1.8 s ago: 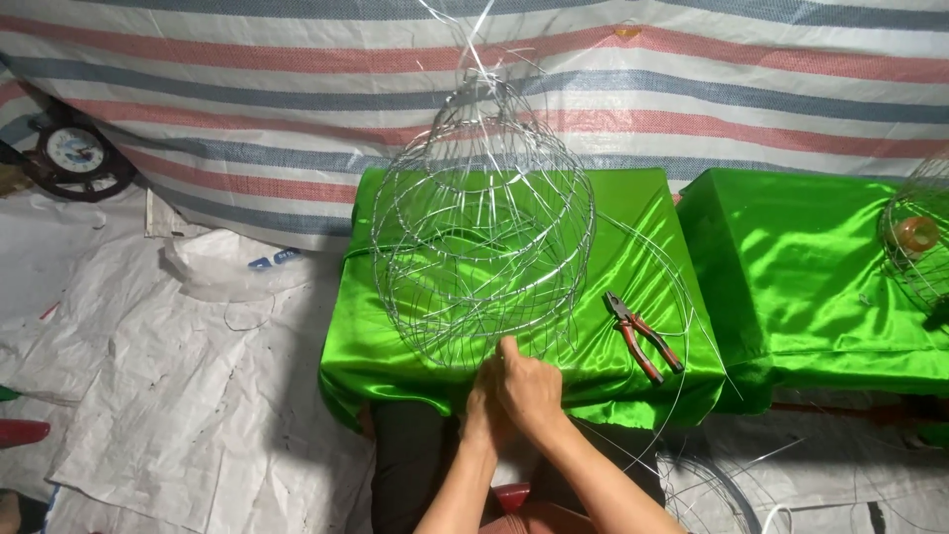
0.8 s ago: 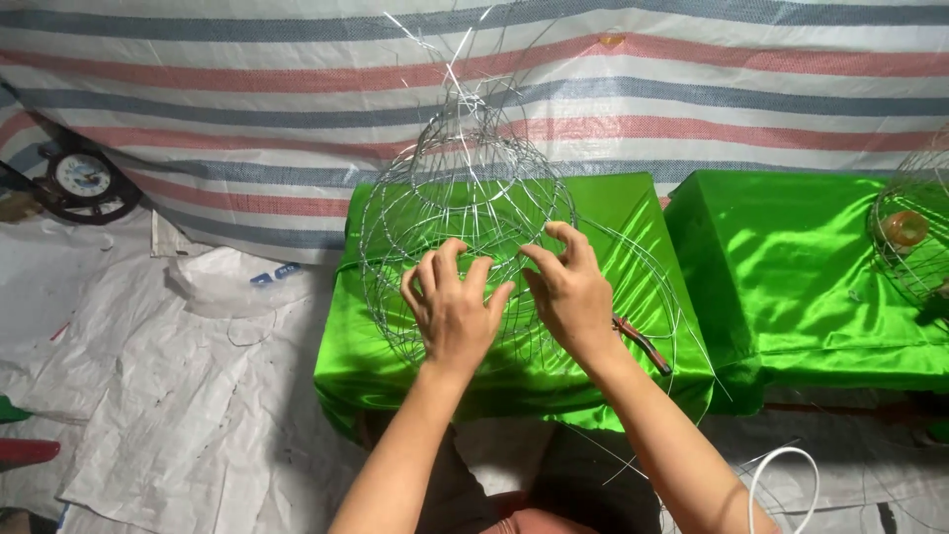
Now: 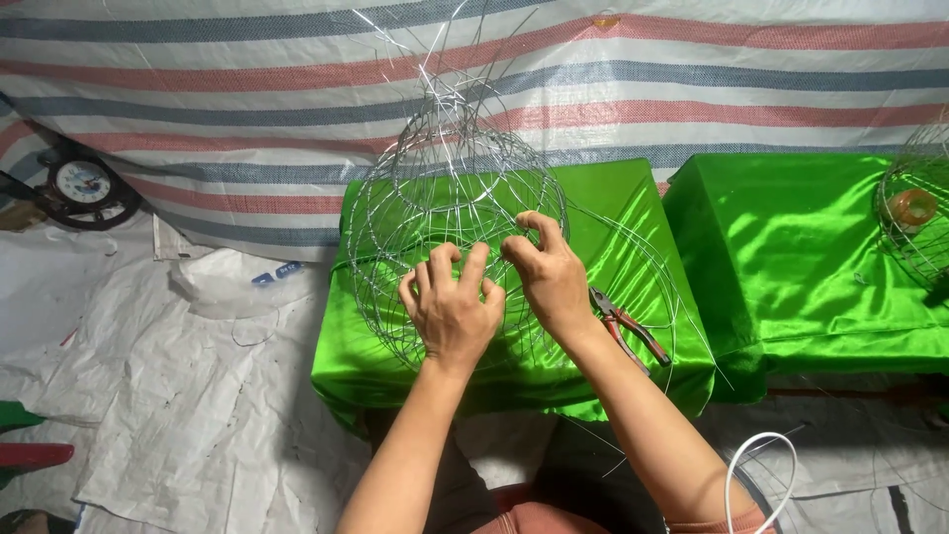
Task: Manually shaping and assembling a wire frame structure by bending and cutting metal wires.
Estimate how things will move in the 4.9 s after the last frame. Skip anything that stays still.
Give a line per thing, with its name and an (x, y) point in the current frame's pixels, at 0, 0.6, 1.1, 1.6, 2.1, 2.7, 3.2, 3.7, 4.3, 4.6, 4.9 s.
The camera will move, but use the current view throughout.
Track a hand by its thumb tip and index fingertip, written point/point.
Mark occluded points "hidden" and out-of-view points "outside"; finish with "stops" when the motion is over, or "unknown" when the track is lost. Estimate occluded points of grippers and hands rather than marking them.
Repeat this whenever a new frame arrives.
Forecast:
left hand: (476, 285)/(479, 255) (454, 273)/(485, 268) (480, 285)/(479, 268) (476, 278)/(473, 261) (470, 264)/(468, 249) (462, 391)/(462, 379) (477, 360)/(485, 360) (482, 366)/(483, 365) (482, 357)/(487, 359) (488, 358)/(487, 348) (489, 365)/(488, 350)
right hand: (508, 249)/(507, 253) (511, 249)/(514, 256) (516, 300)/(513, 295) (463, 345)/(488, 327) (482, 339)/(491, 326) (489, 336)/(499, 318) (495, 336)/(502, 323) (496, 353)/(500, 329) (482, 344)/(487, 328) (482, 339)/(486, 321) (498, 343)/(491, 324)

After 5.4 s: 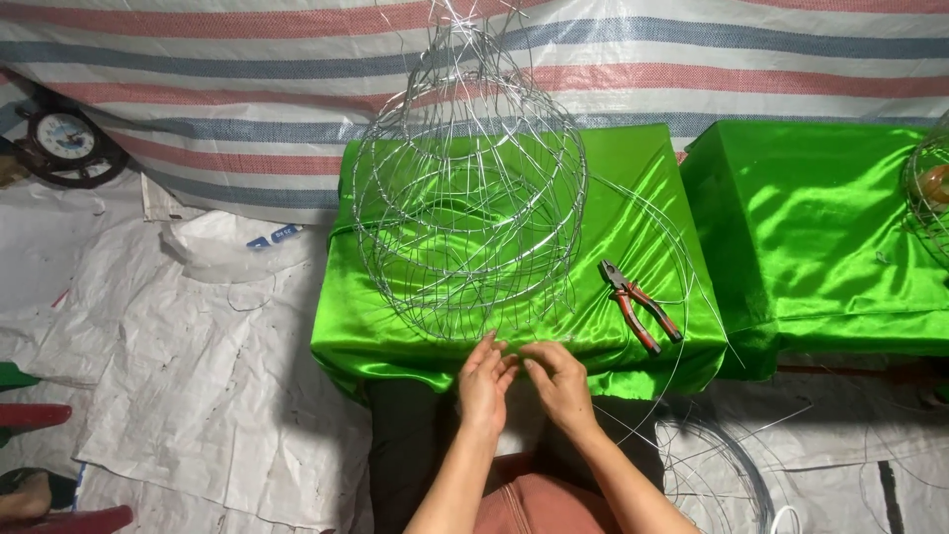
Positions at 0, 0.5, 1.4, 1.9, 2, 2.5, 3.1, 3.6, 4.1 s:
red and black pliers: (624, 291) (624, 291) (624, 291) (624, 291) (624, 291) (627, 290) (637, 335) (507, 387) (508, 375)
left hand: (496, 353)/(491, 334) (485, 354)/(484, 341) (491, 341)/(492, 343) (492, 356)/(490, 345) (484, 360)/(480, 345) (475, 357)/(477, 336) (473, 360)/(471, 341) (468, 353)/(473, 325) (479, 355)/(492, 320)
right hand: (528, 361)/(520, 348) (538, 366)/(531, 356) (505, 335)/(506, 340) (529, 358)/(529, 345) (580, 344)/(578, 336) (621, 311)/(643, 305) (619, 362)/(614, 358) (519, 443)/(496, 415) (513, 432)/(498, 400)

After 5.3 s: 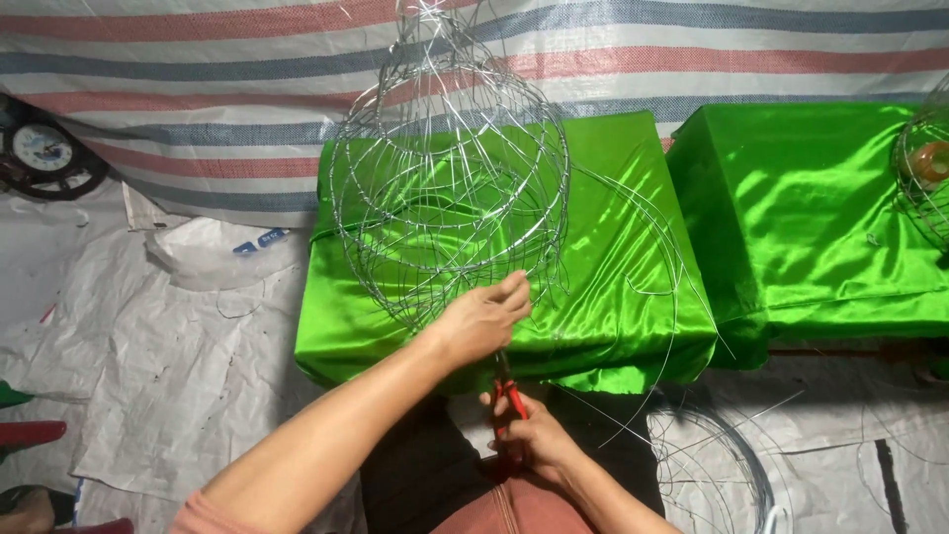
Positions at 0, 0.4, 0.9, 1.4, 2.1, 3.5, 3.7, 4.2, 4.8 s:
silver wire cage frame: (449, 178) (448, 174) (446, 172) (448, 173) (448, 174) (449, 204) (452, 209) stops
red and black pliers: (504, 386) (497, 384) (494, 371) stops
left hand: (481, 321)/(488, 319) (475, 330)/(484, 327) (478, 328)/(497, 327) (480, 327)/(496, 326) (495, 329)/(488, 325) (502, 323)/(499, 322) stops
right hand: (505, 441)/(502, 415) (503, 435)/(483, 402) (503, 427)/(475, 390) (507, 425)/(475, 387) (504, 415)/(493, 387) (511, 418)/(493, 385) (513, 415)/(496, 384) (511, 413)/(500, 389) (507, 419)/(494, 393)

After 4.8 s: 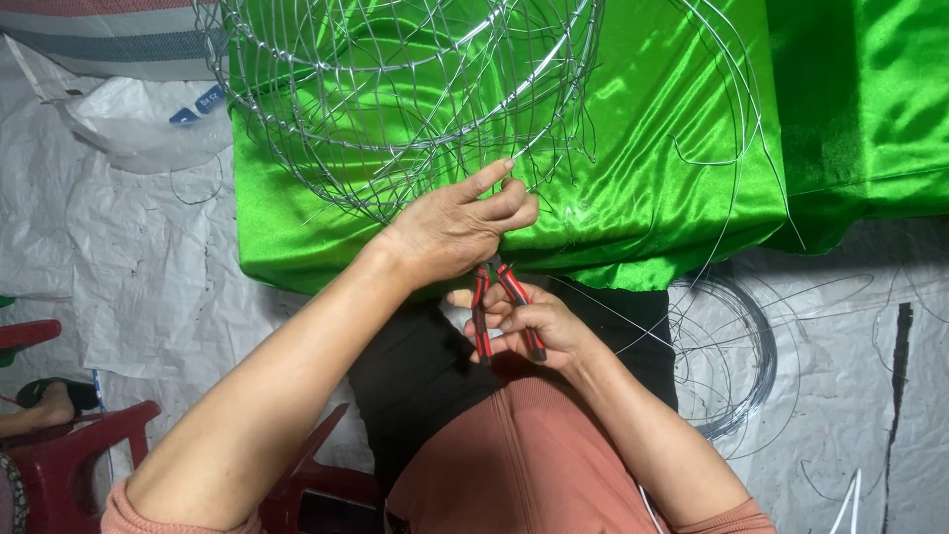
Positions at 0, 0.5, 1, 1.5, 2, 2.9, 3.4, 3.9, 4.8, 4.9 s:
red and black pliers: (494, 274) (510, 264) (501, 278) (500, 273) (511, 285) (652, 199) (640, 156) stops
left hand: (493, 218)/(485, 216) (502, 219)/(501, 216) (497, 215)/(503, 209) (494, 219)/(496, 213) (502, 217)/(503, 219) (473, 255)/(448, 234) (477, 250)/(448, 235) (477, 240)/(448, 228) (472, 239)/(455, 235) (471, 238)/(454, 237)
right hand: (506, 332)/(489, 303) (509, 317)/(502, 294) (514, 338)/(491, 305) (501, 324)/(494, 305) (507, 336)/(494, 311) (622, 248)/(645, 224) (574, 226)/(582, 210) (487, 201)/(484, 214) (546, 232)/(546, 216) (625, 213)/(632, 201)

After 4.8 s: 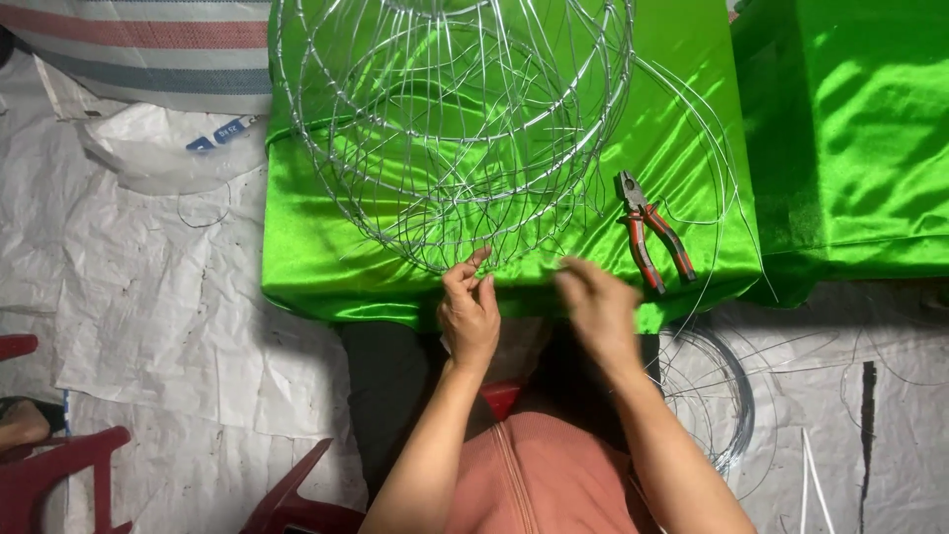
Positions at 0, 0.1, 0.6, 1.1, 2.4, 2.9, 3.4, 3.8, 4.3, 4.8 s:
red and black pliers: (642, 214) (642, 212) (651, 217) (535, 327) (532, 293) (532, 286) (533, 288) (531, 292) (673, 253) (663, 212)
left hand: (488, 276)/(474, 272) (486, 276)/(472, 274) (488, 270)/(474, 274) (480, 272)/(471, 279) (469, 282)/(494, 267) (473, 284)/(467, 275) (480, 275)/(472, 273) (487, 272)/(475, 266) (479, 271)/(469, 271) (459, 300)/(443, 289)
right hand: (557, 274)/(557, 260) (627, 262)/(633, 252) (654, 246)/(671, 245) (543, 385)/(537, 365) (565, 345)/(534, 328) (573, 331)/(545, 328) (559, 327)/(550, 332) (554, 333)/(546, 327) (648, 300)/(663, 281) (582, 287)/(585, 274)

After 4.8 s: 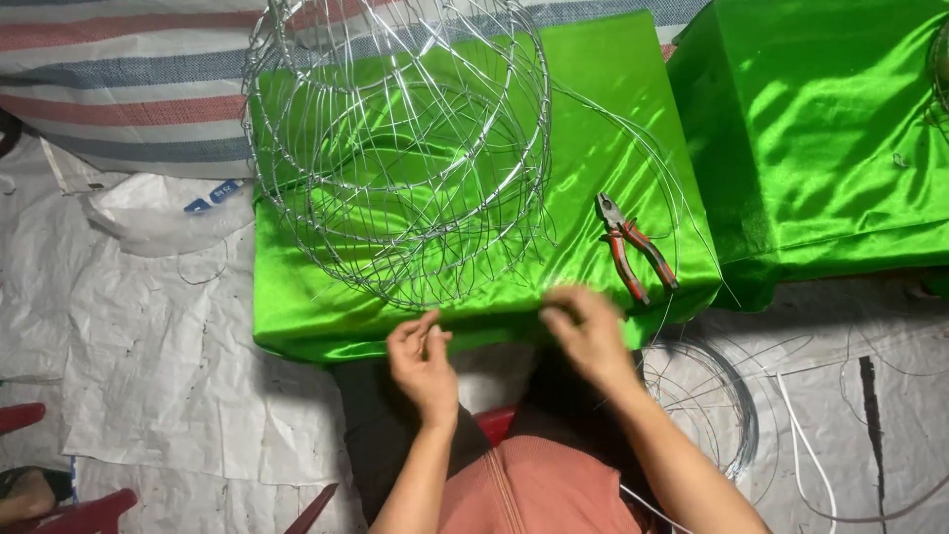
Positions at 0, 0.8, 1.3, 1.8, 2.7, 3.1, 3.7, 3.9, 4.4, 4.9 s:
silver wire cage frame: (397, 153) (397, 153) (397, 153) (405, 139) (423, 137) (420, 134) (426, 138) (417, 142) (410, 133) (419, 134)
left hand: (437, 329)/(420, 320) (277, 274)/(274, 260) (235, 126)/(238, 119) outside outside outside outside outside (259, 33)/outside (324, 127)/(299, 74)
right hand: (549, 306)/(551, 293) (539, 267)/(539, 265) (565, 251)/(571, 207) (500, 288)/(491, 273) (478, 305)/(480, 267) (529, 280)/(534, 257) (510, 252)/(556, 185) (508, 250)/(563, 178) (558, 119)/(591, 55) (500, 52)/outside

